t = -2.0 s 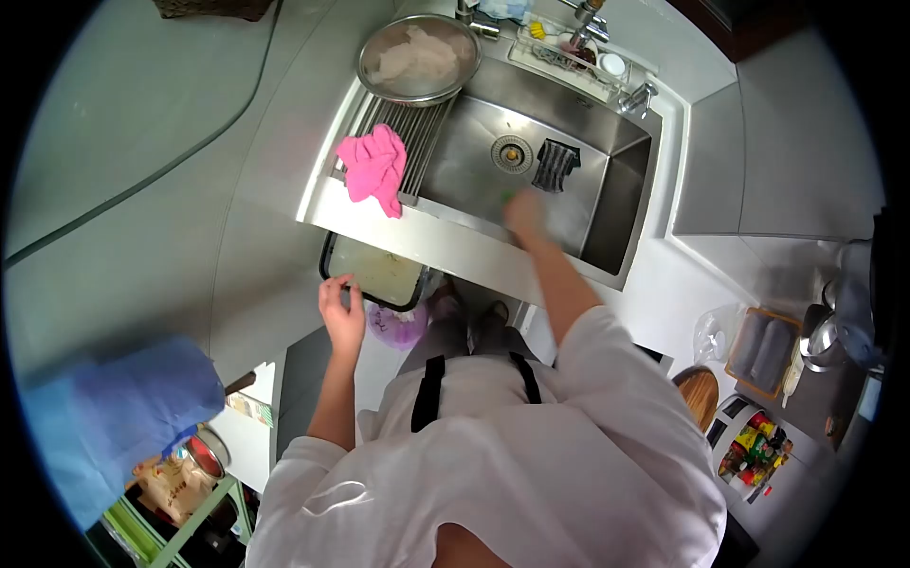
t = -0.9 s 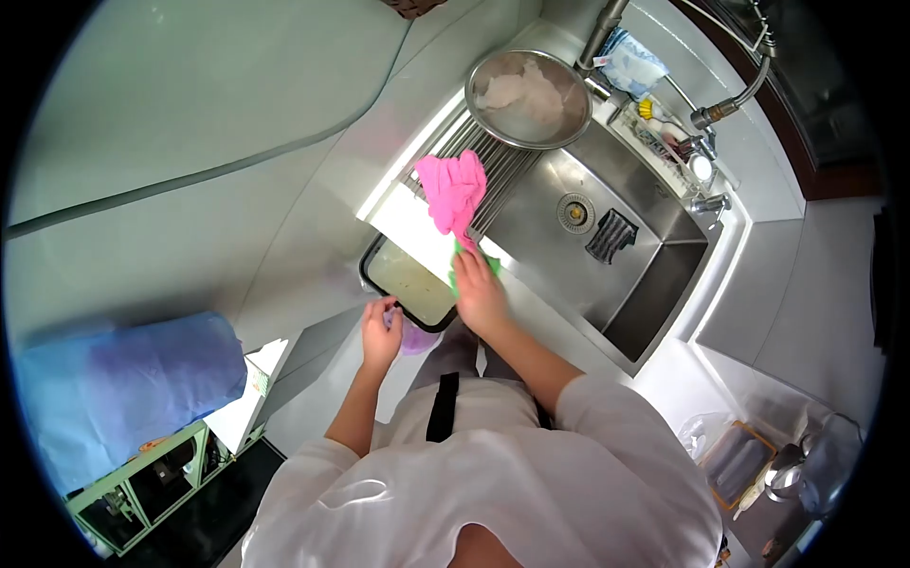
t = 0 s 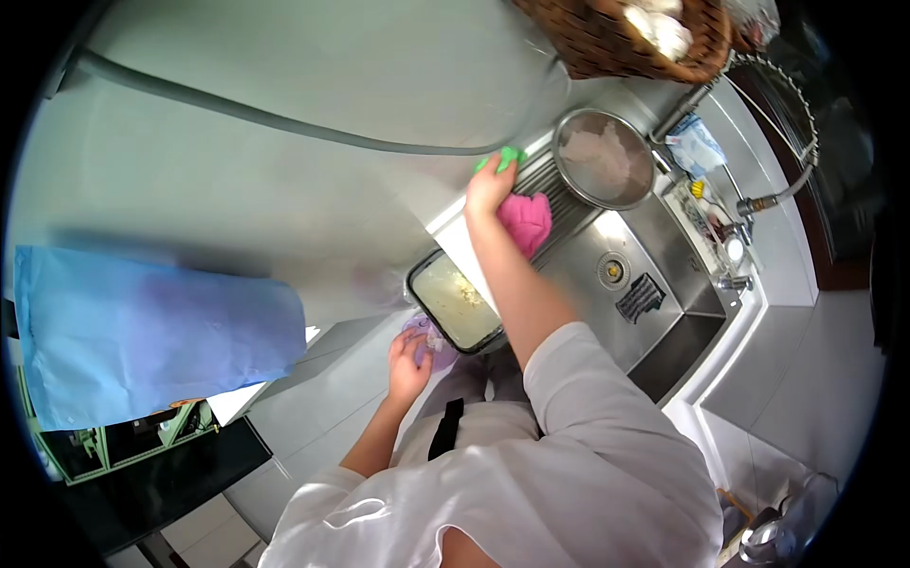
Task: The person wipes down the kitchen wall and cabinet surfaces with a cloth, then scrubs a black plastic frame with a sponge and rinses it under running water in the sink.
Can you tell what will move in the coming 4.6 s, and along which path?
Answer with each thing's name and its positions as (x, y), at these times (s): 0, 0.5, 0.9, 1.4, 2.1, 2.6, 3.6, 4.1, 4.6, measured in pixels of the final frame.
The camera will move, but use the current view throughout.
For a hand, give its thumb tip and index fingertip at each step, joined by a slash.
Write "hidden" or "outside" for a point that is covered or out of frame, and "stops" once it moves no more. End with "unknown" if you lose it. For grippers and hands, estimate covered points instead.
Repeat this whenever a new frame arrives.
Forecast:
green cleaning cloth: (500, 160) (502, 141) (316, 229) (251, 243) (531, 125) (486, 205) (240, 217) (214, 150) (297, 275)
blue tote bag with cartoon bear: (154, 337) (154, 337) (154, 337) (154, 337) (154, 337) (154, 337) (154, 337) (154, 337) (140, 256)
left hand: (428, 352)/(423, 336) (280, 348)/(274, 340) unknown
right hand: (495, 154)/(500, 152) (499, 139)/(519, 129) (329, 246)/(313, 233) (262, 282)/(241, 282) (527, 121)/(540, 117) (502, 199)/(496, 190) (264, 258)/(228, 242) (208, 211)/(187, 159) (270, 309)/(276, 276)

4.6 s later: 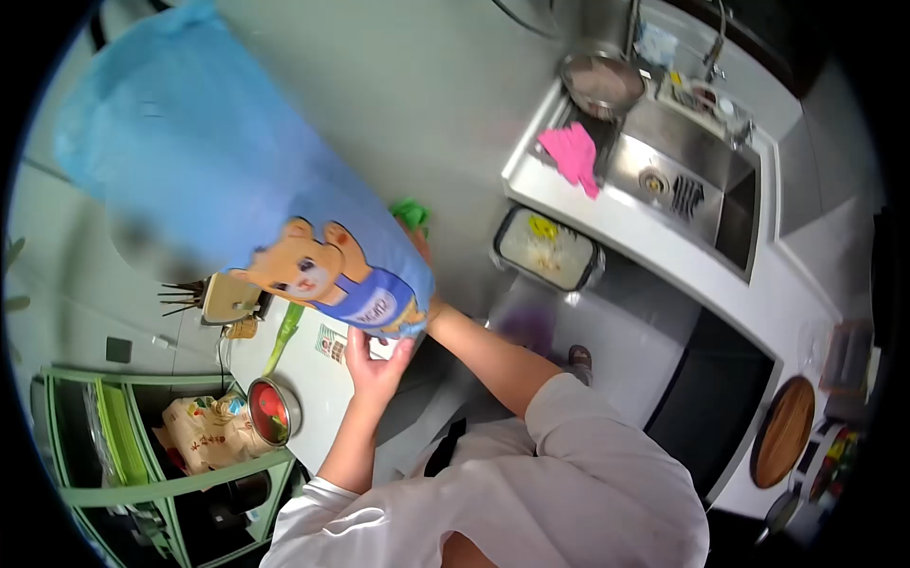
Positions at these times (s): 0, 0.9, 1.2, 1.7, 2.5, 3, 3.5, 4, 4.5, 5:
green cleaning cloth: (409, 216) (494, 230) (493, 238) (466, 252) (489, 214) (492, 187) (491, 250) (445, 284) (438, 295) (467, 270)
blue tote bag with cartoon bear: (249, 177) (278, 157) hidden hidden hidden hidden hidden hidden hidden hidden
left hand: (404, 337)/(380, 317) (440, 329)/(416, 313) (435, 326)/(415, 316) (436, 328)/(415, 324) (436, 328)/(417, 325) (439, 329)/(417, 326) (440, 328)/(416, 325) (432, 330)/(417, 324) stops
right hand: (386, 259)/(384, 228) (485, 240)/(495, 223) (485, 245)/(493, 228) (466, 265)/(473, 247) (474, 227)/(481, 211) (479, 199)/(485, 183) (474, 261)/(484, 245) (434, 300)/(437, 288) (429, 313)/(425, 305) (454, 288)/(458, 276)

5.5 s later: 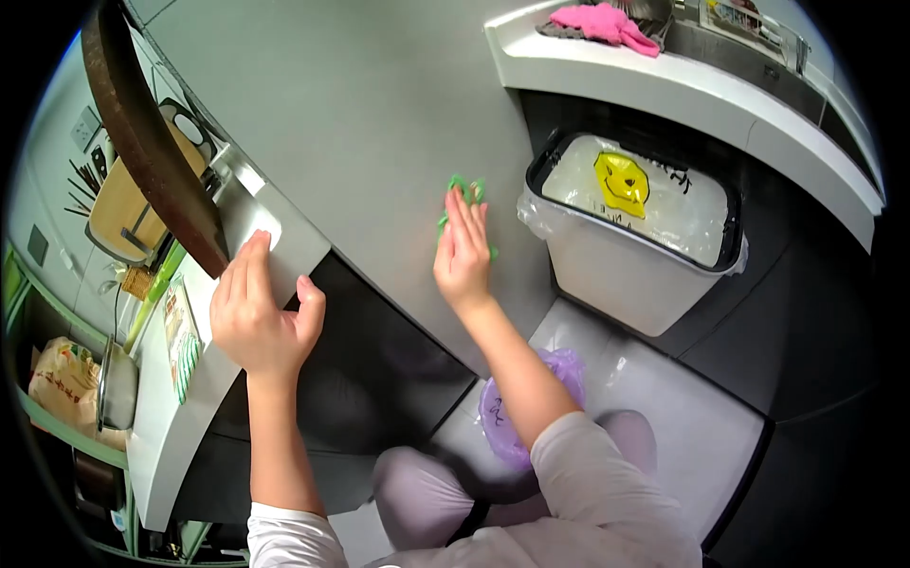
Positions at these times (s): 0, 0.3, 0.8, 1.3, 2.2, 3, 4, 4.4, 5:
green cleaning cloth: (466, 206) (476, 194) (471, 209) (471, 218) (444, 264) (508, 203) (500, 118) (524, 163) (524, 289)
left hand: (295, 283)/(265, 238) (297, 280)/(264, 236) (300, 274)/(263, 234) (301, 274)/(262, 235) (296, 272)/(262, 233) (315, 262)/(266, 228) (315, 266)/(270, 228) (332, 261)/(274, 221) (312, 252)/(270, 226)
right hand: (445, 235)/(452, 199) (452, 224)/(471, 188) (459, 224)/(466, 197) (467, 216)/(473, 209) (438, 266)/(442, 260) (494, 206)/(512, 186) (477, 137)/(489, 115) (519, 176)/(526, 163) (517, 290)/(523, 285)

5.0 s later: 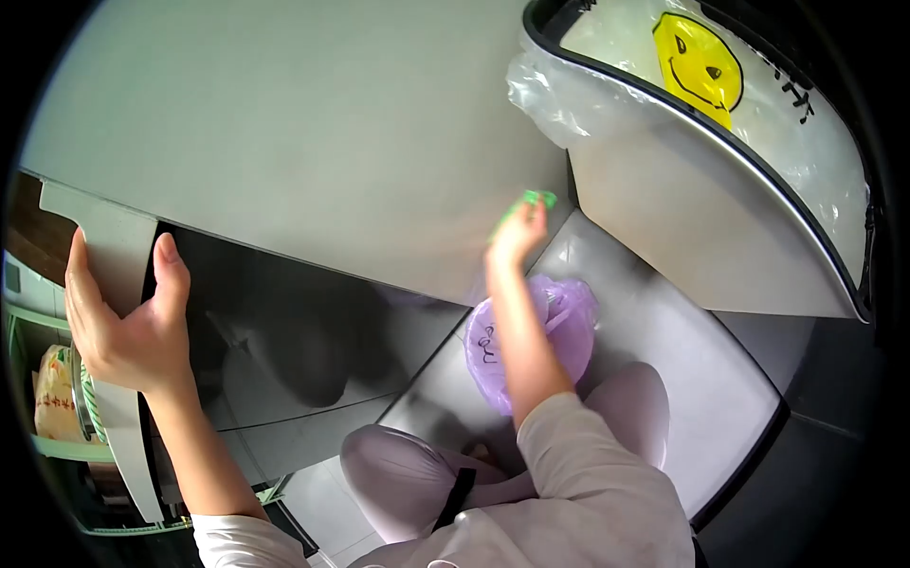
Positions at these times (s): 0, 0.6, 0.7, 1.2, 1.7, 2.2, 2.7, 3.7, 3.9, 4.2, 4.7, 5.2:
green cleaning cloth: (532, 202) (478, 293) (477, 289) (511, 217) (508, 287) (491, 184) (543, 207) (475, 257) (170, 136) (398, 234) (151, 178) (200, 162)
small bin with purple liner: (529, 342) (531, 344) (533, 343) (647, 322) stops
left hand: (151, 228)/(82, 225) (143, 226)/(83, 229) (137, 232)/(81, 233) (141, 230)/(82, 232) (140, 229)/(83, 249) (136, 241)/(65, 256) (135, 249)/(63, 261) (143, 237)/(73, 235) (105, 262)/(65, 230) (93, 267)/(63, 233) (88, 277)/(57, 249) (81, 291)/(52, 261)
right hand: (522, 203)/(530, 195) (470, 296)/(489, 280) (466, 296)/(483, 279) (523, 220)/(533, 190) (509, 283)/(517, 274) (464, 216)/(483, 189) (551, 200)/(557, 190) (469, 259)/(489, 238) (165, 226)/(133, 144) (375, 268)/(390, 225) (176, 263)/(134, 216) (228, 239)/(174, 194)

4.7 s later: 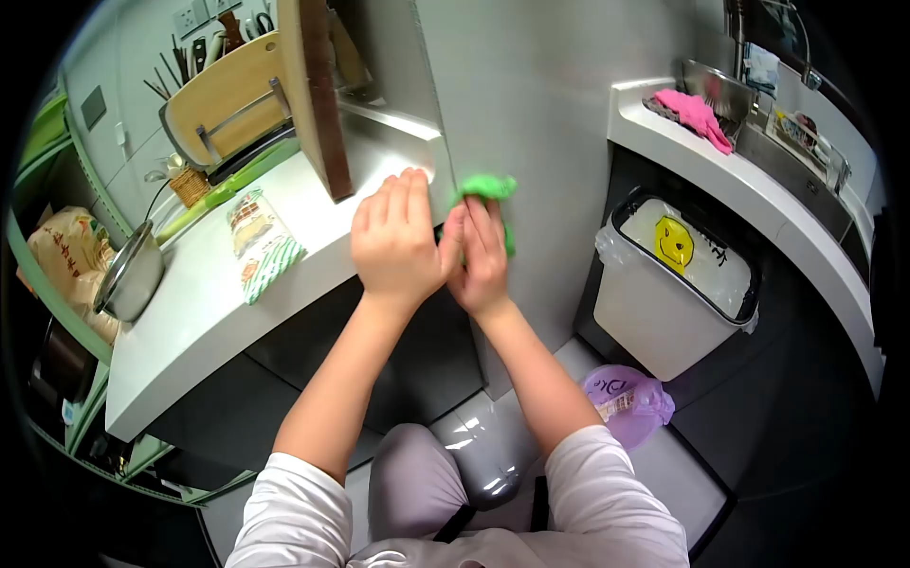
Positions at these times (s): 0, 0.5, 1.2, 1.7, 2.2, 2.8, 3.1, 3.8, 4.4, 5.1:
green cleaning cloth: (486, 199) (498, 209) (580, 317) (493, 317) (523, 427) (586, 434) (687, 437) (792, 208) (818, 226) (809, 225)
left hand: (454, 208)/(420, 171) (455, 211)/(416, 172) (529, 413)/(537, 411) (462, 426)/(467, 429) (506, 406)/(534, 417) (576, 437)/(590, 439) (567, 390)/(571, 390) (633, 256)/(633, 254) (462, 206)/(455, 161) (460, 215)/(447, 180)
right hand: (454, 240)/(461, 204) (472, 248)/(478, 212) (586, 317)/(591, 291) (481, 340)/(491, 312) (506, 447)/(503, 426) (587, 446)/(598, 410) (705, 433)/(705, 423) (759, 216)/(759, 187) (784, 237)/(807, 206) (800, 234)/(810, 214)

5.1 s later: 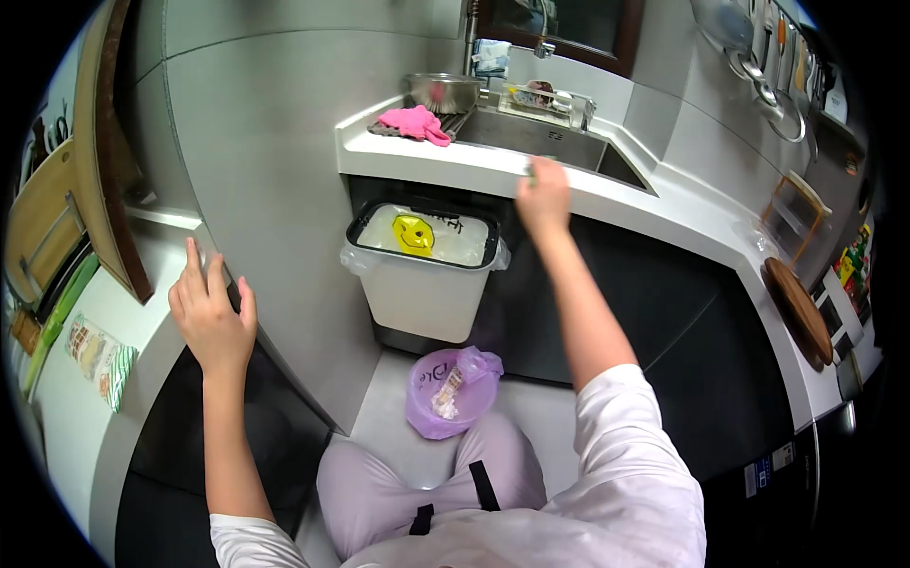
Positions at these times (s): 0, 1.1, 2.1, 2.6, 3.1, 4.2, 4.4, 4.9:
green cleaning cloth: (533, 169) (745, 247) (467, 144) (348, 157) (385, 147) (366, 181) (342, 184) (444, 201)
left hand: (232, 281)/(215, 257) (210, 273)/(199, 266) (227, 270)/(220, 271) (225, 275)/(219, 276) (233, 282)/(221, 281) (229, 285)/(217, 283) (228, 282)/(216, 281) (226, 278)/(215, 280)
right hand: (526, 179)/(532, 160) (729, 262)/(739, 241) (460, 183)/(456, 150) (363, 191)/(346, 190) (408, 165)/(381, 155) (378, 187)/(361, 164) (357, 183)/(341, 162) (463, 196)/(447, 187)

